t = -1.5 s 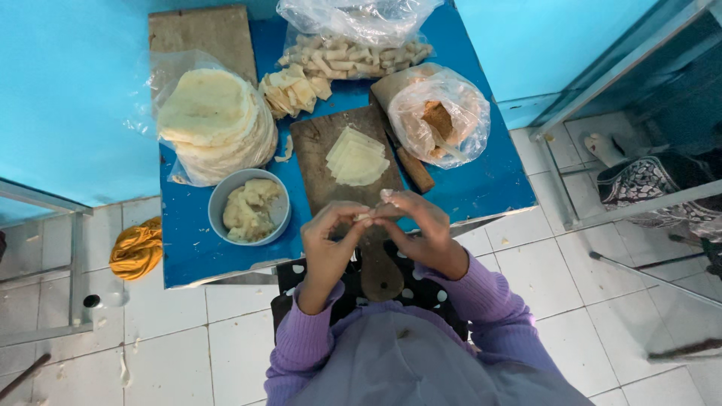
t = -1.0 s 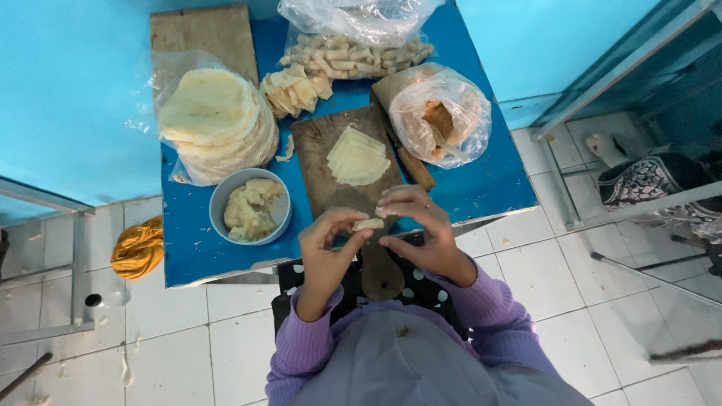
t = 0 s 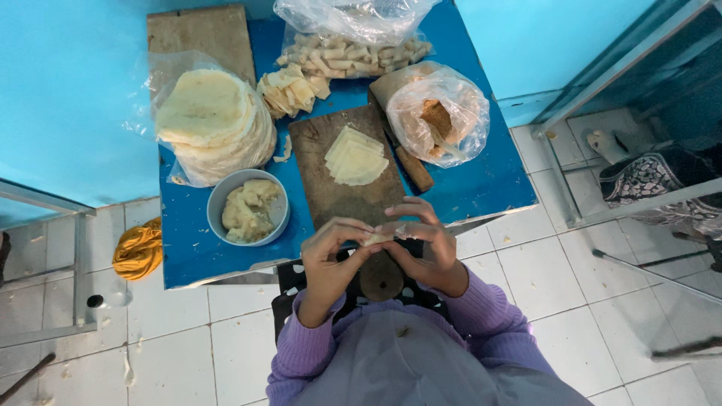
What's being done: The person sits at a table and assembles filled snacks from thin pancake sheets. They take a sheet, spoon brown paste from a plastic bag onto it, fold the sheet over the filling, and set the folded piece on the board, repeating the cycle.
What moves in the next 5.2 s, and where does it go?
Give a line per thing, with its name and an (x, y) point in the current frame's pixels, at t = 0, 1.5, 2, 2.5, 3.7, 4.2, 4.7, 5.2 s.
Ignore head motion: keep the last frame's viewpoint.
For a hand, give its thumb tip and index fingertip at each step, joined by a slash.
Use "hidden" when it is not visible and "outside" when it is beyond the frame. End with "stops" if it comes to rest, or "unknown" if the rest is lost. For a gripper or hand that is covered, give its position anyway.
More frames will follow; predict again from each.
thin pancake sheet: (358, 160) (359, 160) (360, 161) (355, 211) stops
small plastic spoon: (442, 143) hidden (441, 145) (442, 132) (372, 207) (382, 199) (459, 135) hidden
left hand: (375, 245)/(365, 236) (352, 180)/(335, 167) (350, 176)/(335, 163) (346, 222)/(330, 208) (335, 225)/(329, 218) (340, 224)/(333, 219) (350, 224)/(347, 219) (356, 229)/(355, 222)
right hand: (381, 243)/(402, 230) (447, 97)/(458, 60) (443, 155)/(458, 132) (461, 148)/(463, 134) (409, 203)/(419, 182) (421, 194)/(433, 175) (461, 158)/(480, 138) (379, 216)/(385, 186)

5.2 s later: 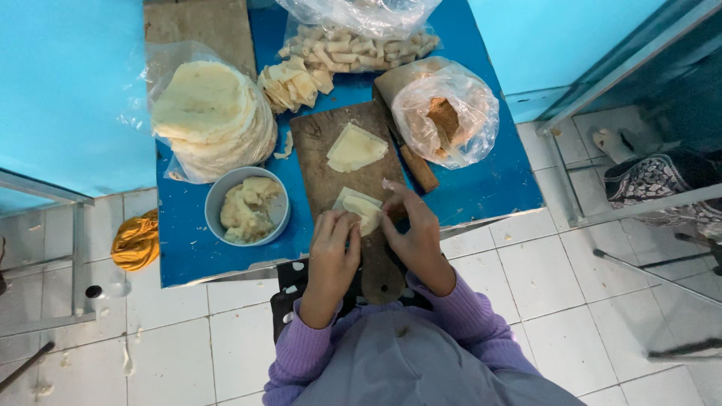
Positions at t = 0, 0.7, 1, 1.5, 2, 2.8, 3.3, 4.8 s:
thin pancake sheet: (358, 210) (357, 206) (352, 205) (351, 203) (352, 201) (347, 204) (345, 198) hidden
left hand: (357, 227)/(356, 220) (357, 230)/(357, 221) (361, 236)/(359, 221) (353, 223)/(354, 217) (352, 225)/(354, 217) (348, 215)/(344, 209) (335, 201)/(331, 188) (345, 220)/(330, 219)
right hand: (380, 214)/(387, 184) (375, 235)/(367, 208) (372, 226)/(360, 196) (368, 217)/(358, 193) (368, 216)/(354, 186) (359, 214)/(343, 192) (354, 199)/(340, 170) (458, 153)/(470, 135)

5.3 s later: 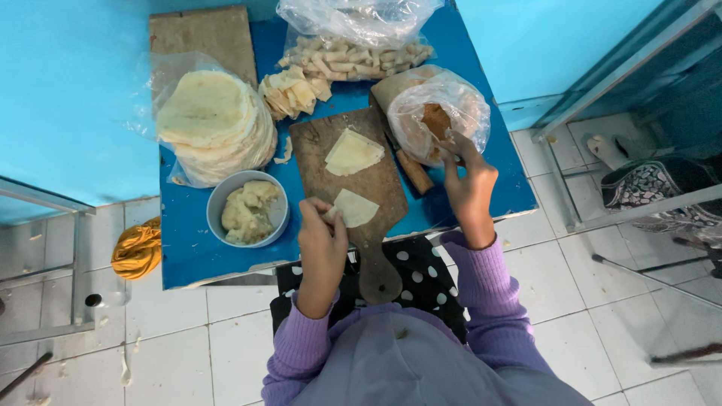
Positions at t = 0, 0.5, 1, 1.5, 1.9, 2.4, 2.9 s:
small plastic spoon: (444, 147) (466, 145) (371, 204) (367, 208) (370, 205) (449, 149) (449, 149)
left hand: (339, 214)/(323, 209) (336, 225)/(321, 221) (335, 224)/(322, 218) (334, 222)/(323, 218) (338, 223)/(325, 220) (338, 228)/(341, 219) (349, 228)/(349, 218)
right hand: (445, 152)/(454, 134) (499, 149)/(506, 137) (403, 196)/(407, 179) (401, 207)/(406, 198) (408, 198)/(415, 184) (447, 167)/(459, 149) (372, 214)/(379, 184)

